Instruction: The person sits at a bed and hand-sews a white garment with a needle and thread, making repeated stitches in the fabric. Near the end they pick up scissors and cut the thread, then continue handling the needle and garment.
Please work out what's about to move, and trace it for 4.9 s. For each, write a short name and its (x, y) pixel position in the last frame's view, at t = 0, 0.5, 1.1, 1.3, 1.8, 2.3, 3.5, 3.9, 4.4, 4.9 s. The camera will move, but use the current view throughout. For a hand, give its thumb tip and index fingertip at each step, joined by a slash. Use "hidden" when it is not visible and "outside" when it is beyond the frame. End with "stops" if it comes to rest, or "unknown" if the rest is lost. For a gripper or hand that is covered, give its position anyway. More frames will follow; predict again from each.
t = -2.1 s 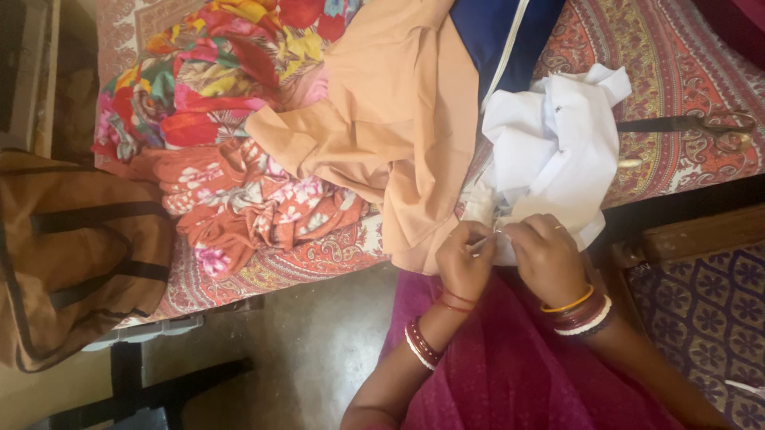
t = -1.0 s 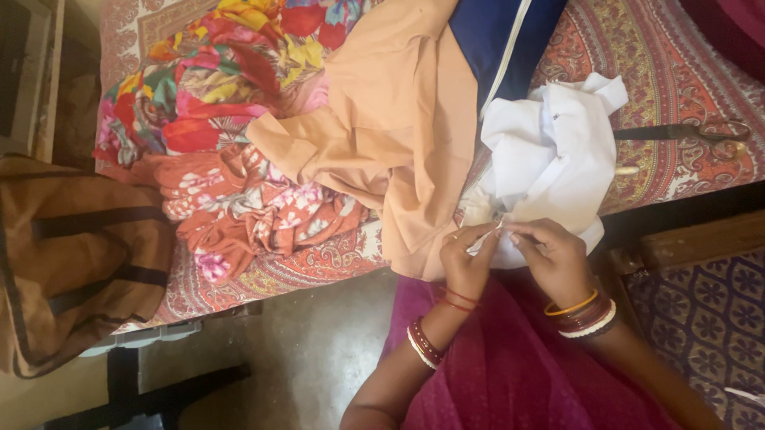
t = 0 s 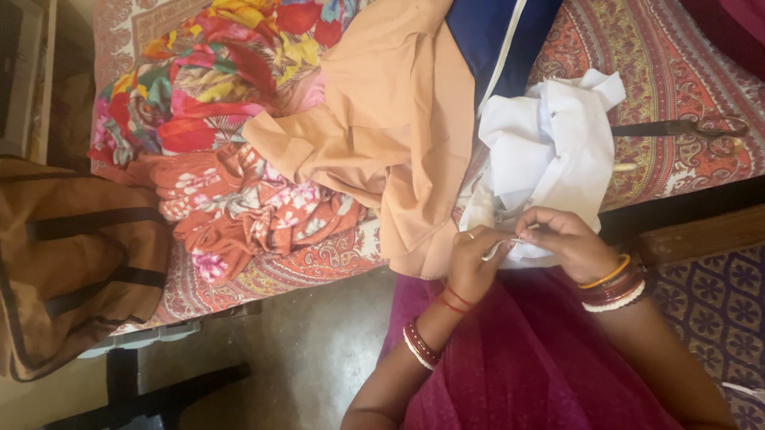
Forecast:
sewing needle with thread: (515, 236) (525, 223) (538, 206) (533, 209) (506, 228) (505, 228) (509, 228) (509, 231) hidden hidden
left hand: (511, 243)/(516, 235) (507, 242)/(509, 235) (506, 244)/(509, 239) (506, 244)/(509, 239) (502, 240)/(503, 234) (500, 237)/(505, 236) (502, 238)/(508, 234) (504, 241)/(506, 236) (511, 227)/(502, 218) (517, 230)/(510, 220)
right hand: (525, 235)/(519, 235) (559, 196)/(553, 193) (545, 210)/(551, 195) (541, 208)/(541, 202) (521, 229)/(512, 219) (520, 231)/(512, 223) (526, 230)/(516, 226) (523, 231)/(519, 225) (532, 224)/(523, 216) (534, 224)/(522, 219)

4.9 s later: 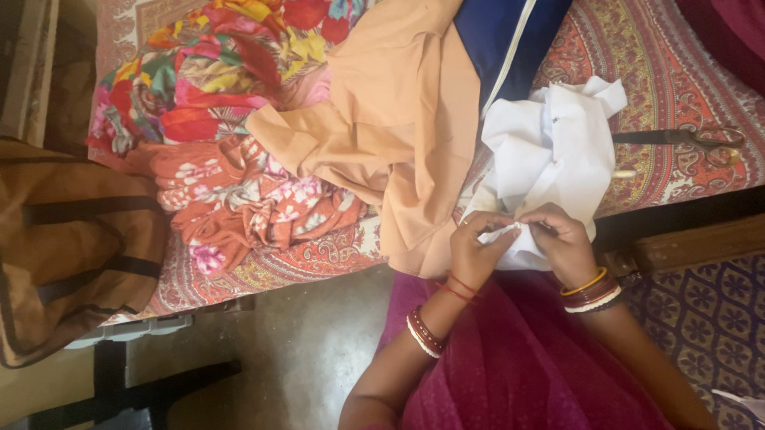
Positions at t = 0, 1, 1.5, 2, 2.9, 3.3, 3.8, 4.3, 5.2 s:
left hand: (516, 232)/(509, 222) (513, 236)/(509, 227) (512, 238)/(510, 229) (514, 239)/(511, 230) (510, 239)/(510, 231) (513, 237)/(514, 235) (509, 234)/(508, 228) (500, 227)/(501, 225) (496, 224)/(496, 223)
right hand: (532, 227)/(521, 222) (533, 230)/(523, 224) (532, 230)/(524, 226) (532, 234)/(523, 226) (534, 234)/(524, 226) (536, 228)/(527, 222) (522, 233)/(515, 226) (540, 222)/(537, 220) (560, 218)/(554, 216)

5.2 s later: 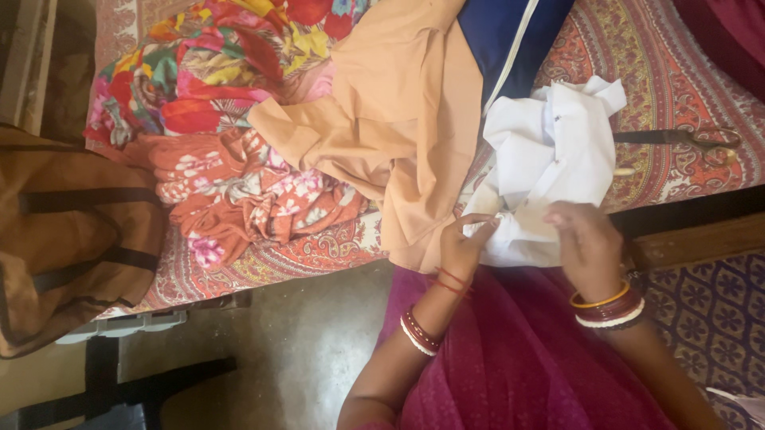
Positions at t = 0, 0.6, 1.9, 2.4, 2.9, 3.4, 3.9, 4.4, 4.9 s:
left hand: (495, 222)/(495, 221) (499, 225)/(499, 221) (505, 231)/(504, 227) stops
right hand: (560, 215)/(554, 213) (521, 229)/(520, 222) (516, 225)/(518, 220) (528, 226)/(517, 227) (550, 205)/(544, 200) (524, 225)/(516, 223) (561, 187)/(556, 187) (561, 191)/(572, 183) (525, 217)/(522, 213)

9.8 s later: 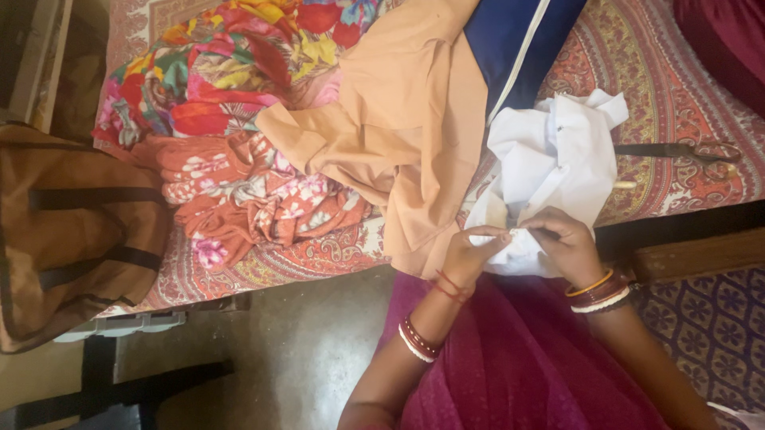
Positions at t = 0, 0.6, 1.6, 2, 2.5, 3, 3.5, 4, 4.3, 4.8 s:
left hand: (505, 240)/(508, 238) (506, 239)/(509, 236) (498, 233)/(498, 231) (493, 233)/(492, 229) (498, 233)/(497, 229) (497, 232)/(496, 228) (501, 236)/(502, 229) (501, 237)/(495, 234) (498, 236)/(494, 230) (494, 245)/(500, 235)
right hand: (530, 231)/(523, 227) (526, 231)/(517, 227) (589, 200)/(589, 195) (590, 199)/(588, 199) (522, 229)/(519, 222) (518, 230)/(514, 224) (515, 234)/(510, 228) (519, 229)/(518, 224) stops

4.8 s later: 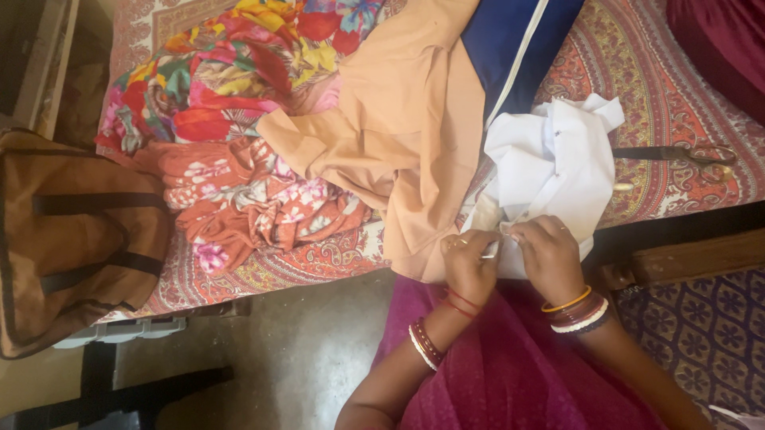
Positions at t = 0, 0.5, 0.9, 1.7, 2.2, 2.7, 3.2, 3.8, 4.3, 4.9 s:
sewing needle with thread: (502, 232) (517, 218) (514, 233) (515, 239) hidden hidden hidden (540, 211) (510, 226) (509, 228)
left hand: (493, 249)/(499, 238) (491, 236)/(489, 230) (492, 236)/(488, 230) (504, 246)/(505, 238) (512, 249)/(516, 242) (514, 247)/(514, 237) (510, 248)/(513, 241) (510, 249)/(513, 242) (508, 244)/(510, 236) (504, 240)/(506, 236)
right hand: (518, 234)/(515, 228) (530, 228)/(526, 216) (523, 236)/(519, 229) (520, 240)/(524, 241) (536, 226)/(525, 224) (531, 227)/(524, 227) (560, 199)/(556, 196) (554, 209)/(549, 210) (528, 229)/(519, 220) (527, 231)/(518, 224)

